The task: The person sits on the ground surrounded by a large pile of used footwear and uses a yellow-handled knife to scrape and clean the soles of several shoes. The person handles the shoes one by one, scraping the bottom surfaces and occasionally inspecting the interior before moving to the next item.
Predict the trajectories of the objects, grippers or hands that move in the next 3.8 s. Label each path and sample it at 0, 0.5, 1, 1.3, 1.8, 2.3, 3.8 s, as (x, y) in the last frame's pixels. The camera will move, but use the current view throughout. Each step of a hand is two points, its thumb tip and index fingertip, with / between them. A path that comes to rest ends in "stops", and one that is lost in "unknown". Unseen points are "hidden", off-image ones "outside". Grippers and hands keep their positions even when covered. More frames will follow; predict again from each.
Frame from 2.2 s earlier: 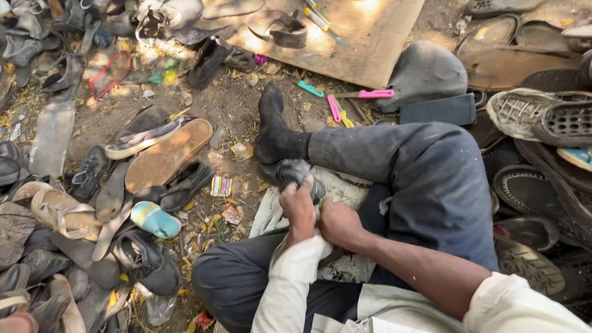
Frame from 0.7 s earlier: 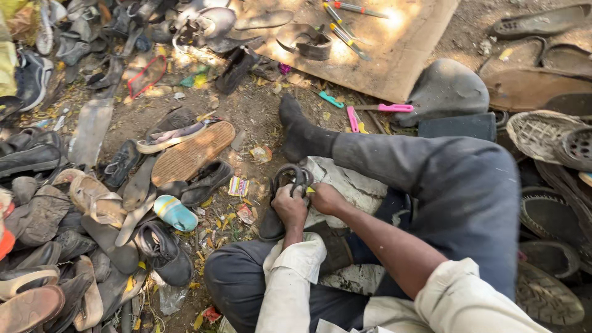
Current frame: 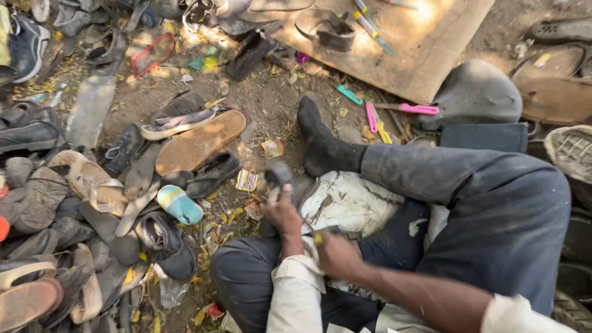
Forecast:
yellow-handled knife: (316, 237) (317, 244) (327, 212) (342, 247) (335, 257) (332, 213) (354, 218)
black leather shoe: (277, 190) (295, 197) (304, 187) (310, 186) (311, 193) (294, 201) (247, 213)
left hand: (286, 185)/(284, 183) (277, 190)/(269, 187) (323, 206)/(314, 204) (327, 203)/(322, 201) (313, 201)/(316, 199) (306, 210)/(286, 212) (282, 217)/(270, 223)
right hand: (320, 250)/(317, 235) (319, 250)/(319, 253) (323, 216)/(327, 215) (345, 253)/(340, 242) (335, 266)/(340, 265) (340, 224)/(332, 204) (363, 222)/(351, 210)

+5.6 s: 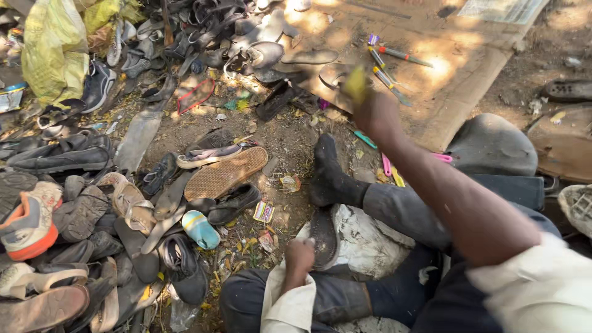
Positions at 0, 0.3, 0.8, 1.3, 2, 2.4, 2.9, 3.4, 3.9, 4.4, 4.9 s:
yellow-handled knife: (356, 83) (341, 209) (422, 196) (420, 215) (417, 239) (414, 243) (366, 261) (350, 256) (336, 252) (324, 248) (320, 274)
dark shoe sole: (322, 238) (326, 238) (376, 216) hidden hidden hidden hidden hidden hidden hidden hidden
black strapped shoe: (183, 269) (183, 269) (183, 269) (180, 263) (300, 245) (324, 228) (314, 224) (311, 219) (313, 220) (316, 223) (318, 223)
left hand: (315, 240)/(310, 247) (312, 250)/(312, 258) (306, 247)/(314, 253) (187, 261)/(169, 257) (289, 231)/(262, 238) (300, 231)/(298, 232) (302, 232)/(303, 235) (308, 236)/(307, 239) (310, 233)/(310, 235) (313, 234)/(308, 228) (311, 231)/(312, 228)
right hand: (356, 100)/(363, 105) (332, 221)/(341, 218) (389, 225)/(390, 221) (458, 233)/(454, 230) (398, 252)/(398, 252) (420, 251)/(410, 265) (370, 271)/(373, 263) (320, 240)/(323, 240) (328, 248)/(330, 240) (324, 252)/(327, 259) (317, 279)/(322, 280)

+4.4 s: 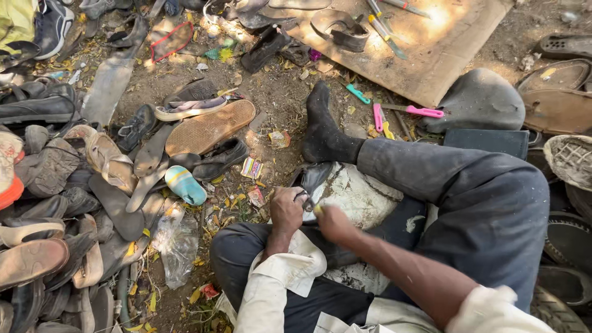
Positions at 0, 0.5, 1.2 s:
yellow-handled knife: (316, 209) (311, 234) (369, 207)
black strapped shoe: (309, 184) (312, 184) (343, 174)
left hand: (305, 196)/(301, 190) (304, 193)/(304, 190) (371, 200)/(365, 198)
right hand: (316, 213)/(319, 220) (309, 239)/(314, 240) (366, 212)/(370, 215)

